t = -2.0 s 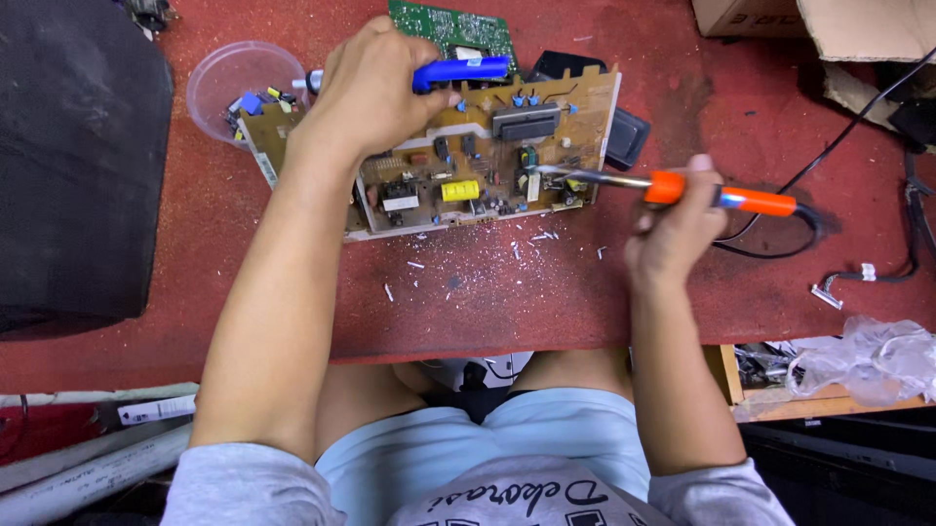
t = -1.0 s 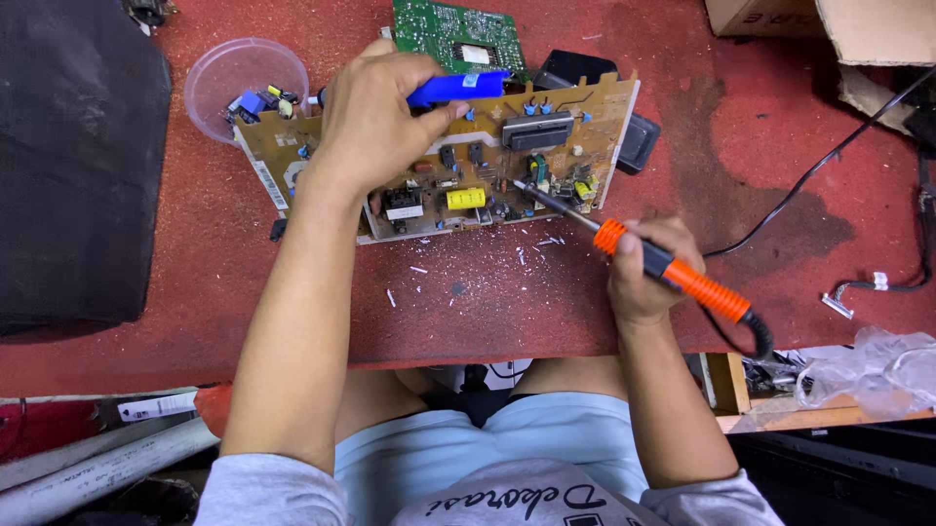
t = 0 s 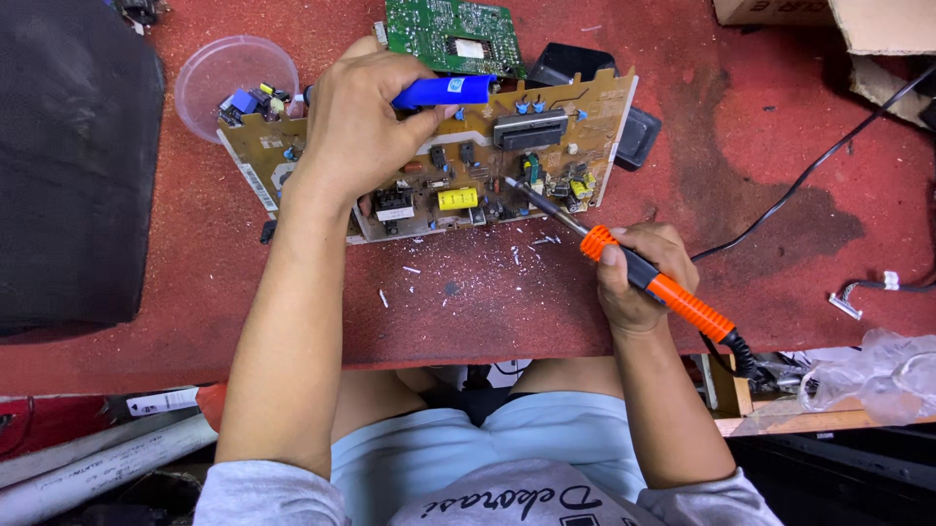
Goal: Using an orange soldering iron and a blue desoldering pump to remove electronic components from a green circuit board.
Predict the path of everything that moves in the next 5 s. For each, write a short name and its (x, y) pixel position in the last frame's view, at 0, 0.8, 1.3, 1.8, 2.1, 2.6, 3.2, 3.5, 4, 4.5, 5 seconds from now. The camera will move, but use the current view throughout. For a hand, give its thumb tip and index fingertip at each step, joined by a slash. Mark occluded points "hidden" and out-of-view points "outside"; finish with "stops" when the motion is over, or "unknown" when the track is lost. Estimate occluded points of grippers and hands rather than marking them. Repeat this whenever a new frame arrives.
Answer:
right hand: (613, 245)/(622, 239) (614, 241)/(619, 237) (616, 239)/(622, 235) (616, 236)/(617, 242) (611, 238)/(613, 241) (612, 242)/(617, 235) (600, 252)/(607, 249) (601, 249)/(606, 247) (599, 248)/(604, 243) (602, 241)/(608, 237) (608, 239)/(613, 238)

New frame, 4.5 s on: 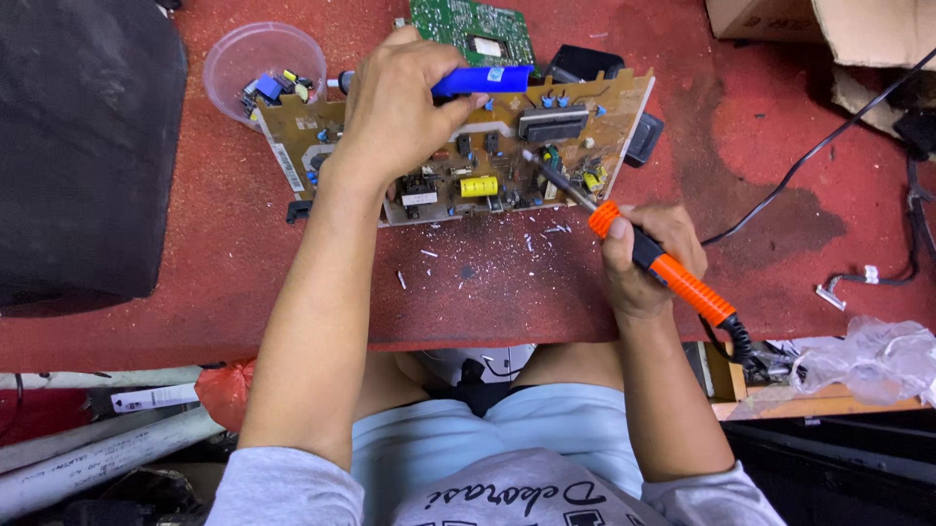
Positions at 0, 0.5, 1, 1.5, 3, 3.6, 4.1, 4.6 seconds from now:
orange soldering iron: (623, 234) (627, 233) (624, 233) (630, 229) (657, 256) (701, 213) (739, 191) (730, 166)
right hand: (622, 219)/(625, 218) (628, 218)/(630, 220) (627, 216)/(628, 221) (631, 212)/(632, 215) (659, 236)/(655, 244) (723, 192)/(716, 200) (775, 169)/(758, 184) (757, 137)/(741, 154)

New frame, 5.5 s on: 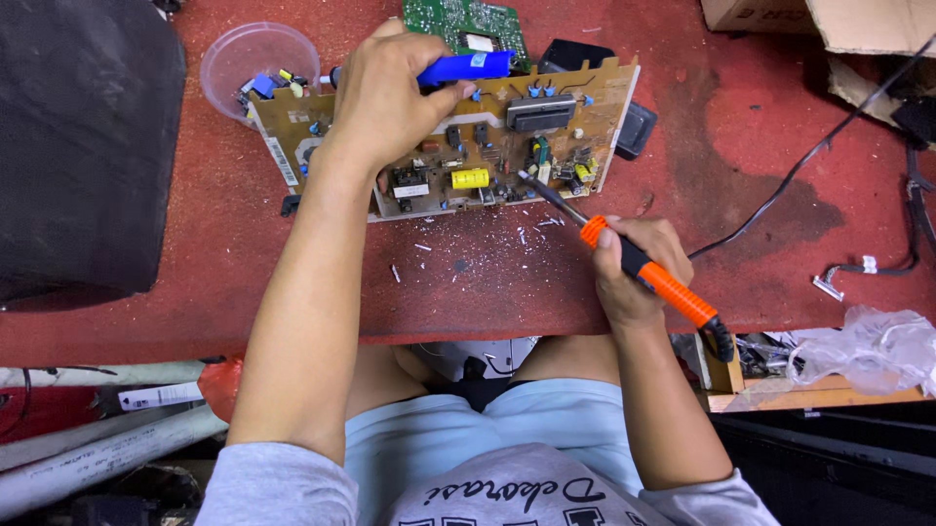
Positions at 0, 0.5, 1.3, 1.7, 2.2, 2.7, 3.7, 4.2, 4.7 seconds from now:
orange soldering iron: (614, 244) (608, 242) (607, 247) (601, 248) (602, 262) (569, 277) (588, 270) (591, 272) (596, 266)
right hand: (612, 228)/(612, 227) (605, 224)/(606, 222) (601, 229)/(600, 230) (598, 231)/(599, 229) (597, 246)/(603, 242) (552, 267)/(564, 249) (578, 258)/(586, 249) (581, 263)/(589, 253) (593, 253)/(596, 247)

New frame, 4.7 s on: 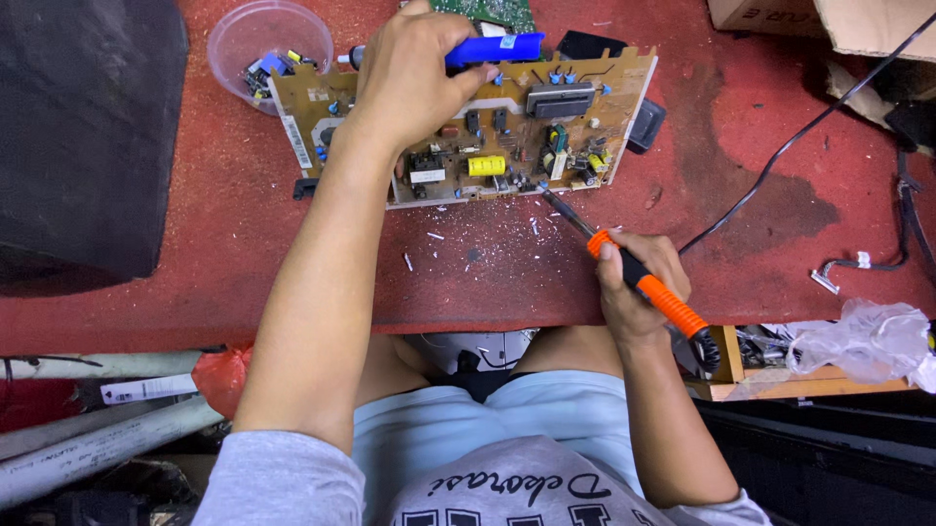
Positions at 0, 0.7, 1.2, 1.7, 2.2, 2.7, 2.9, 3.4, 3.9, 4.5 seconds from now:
orange soldering iron: (614, 256) (637, 256) (651, 254) (658, 254) (648, 252) (641, 254) (657, 254) (687, 250) (699, 236) (686, 218)
right hand: (612, 243)/(614, 237) (634, 242)/(634, 238) (649, 239)/(649, 233) (654, 240)/(659, 232) (640, 232)/(641, 229) (635, 239)/(640, 235) (652, 240)/(655, 235) (688, 229)/(682, 229) (702, 213)/(692, 215) (681, 192)/(678, 201)

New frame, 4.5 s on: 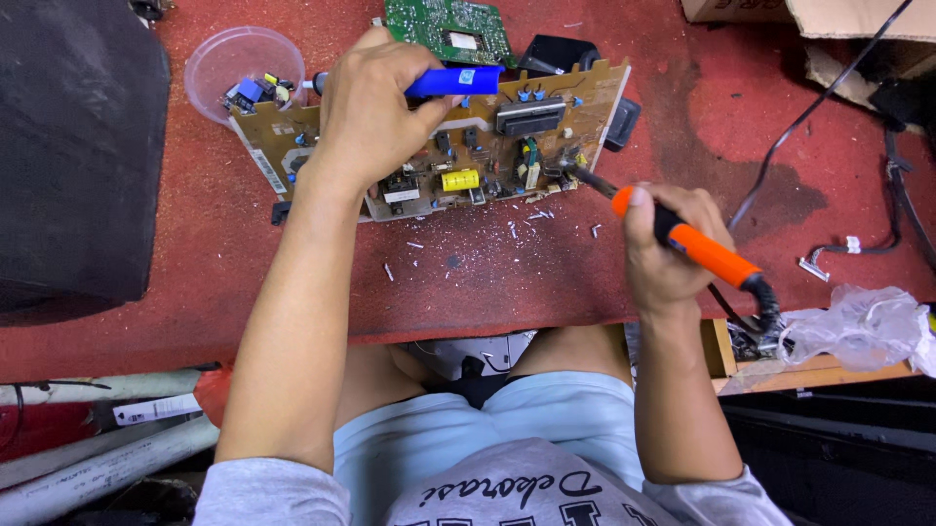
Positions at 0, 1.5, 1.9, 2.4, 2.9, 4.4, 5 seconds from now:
orange soldering iron: (651, 215) (656, 200) (681, 201) (689, 203) (671, 253) (545, 201) (604, 192)
blue desoldering pump: (418, 83) (417, 79) (416, 79) (416, 80) (384, 108) (366, 92) (366, 88)
left hand: (453, 95)/(436, 87) (453, 91)/(434, 90) (454, 90)/(435, 87) (446, 93)/(428, 99) (418, 130)/(394, 114) (411, 115)/(384, 97) (414, 111)/(378, 100)
right hand: (644, 189)/(642, 198) (660, 176)/(653, 175) (693, 182)/(686, 181) (705, 186)/(695, 185) (684, 238)/(682, 226) (530, 177)/(530, 186) (603, 163)/(601, 173)

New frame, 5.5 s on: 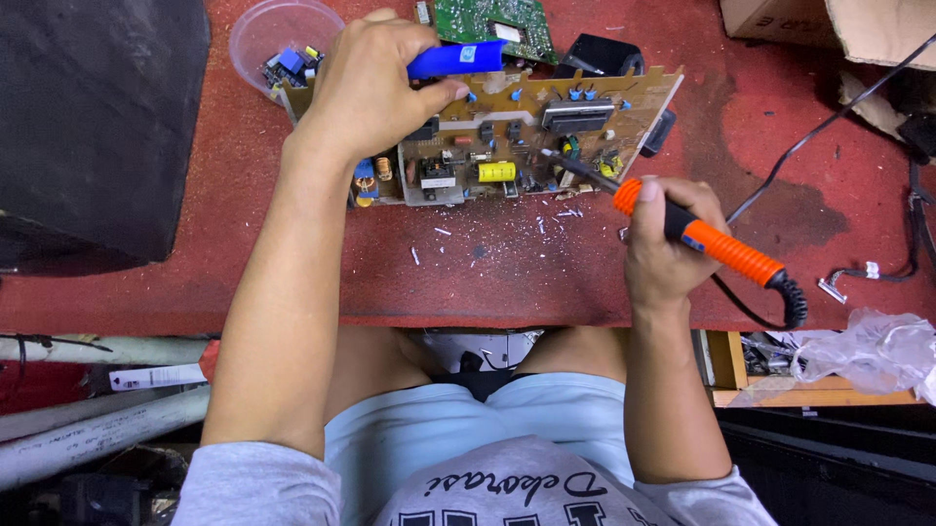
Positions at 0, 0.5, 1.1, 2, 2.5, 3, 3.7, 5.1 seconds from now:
orange soldering iron: (654, 209) (641, 215) (635, 214) (632, 229) (633, 231) (649, 233) (570, 241) (585, 213)
right hand: (654, 183)/(650, 196) (638, 189)/(635, 197) (633, 188)/(633, 196) (630, 206)/(624, 214) (631, 209)/(628, 215) (653, 210)/(646, 214) (563, 222)/(558, 223) (586, 196)/(581, 190)

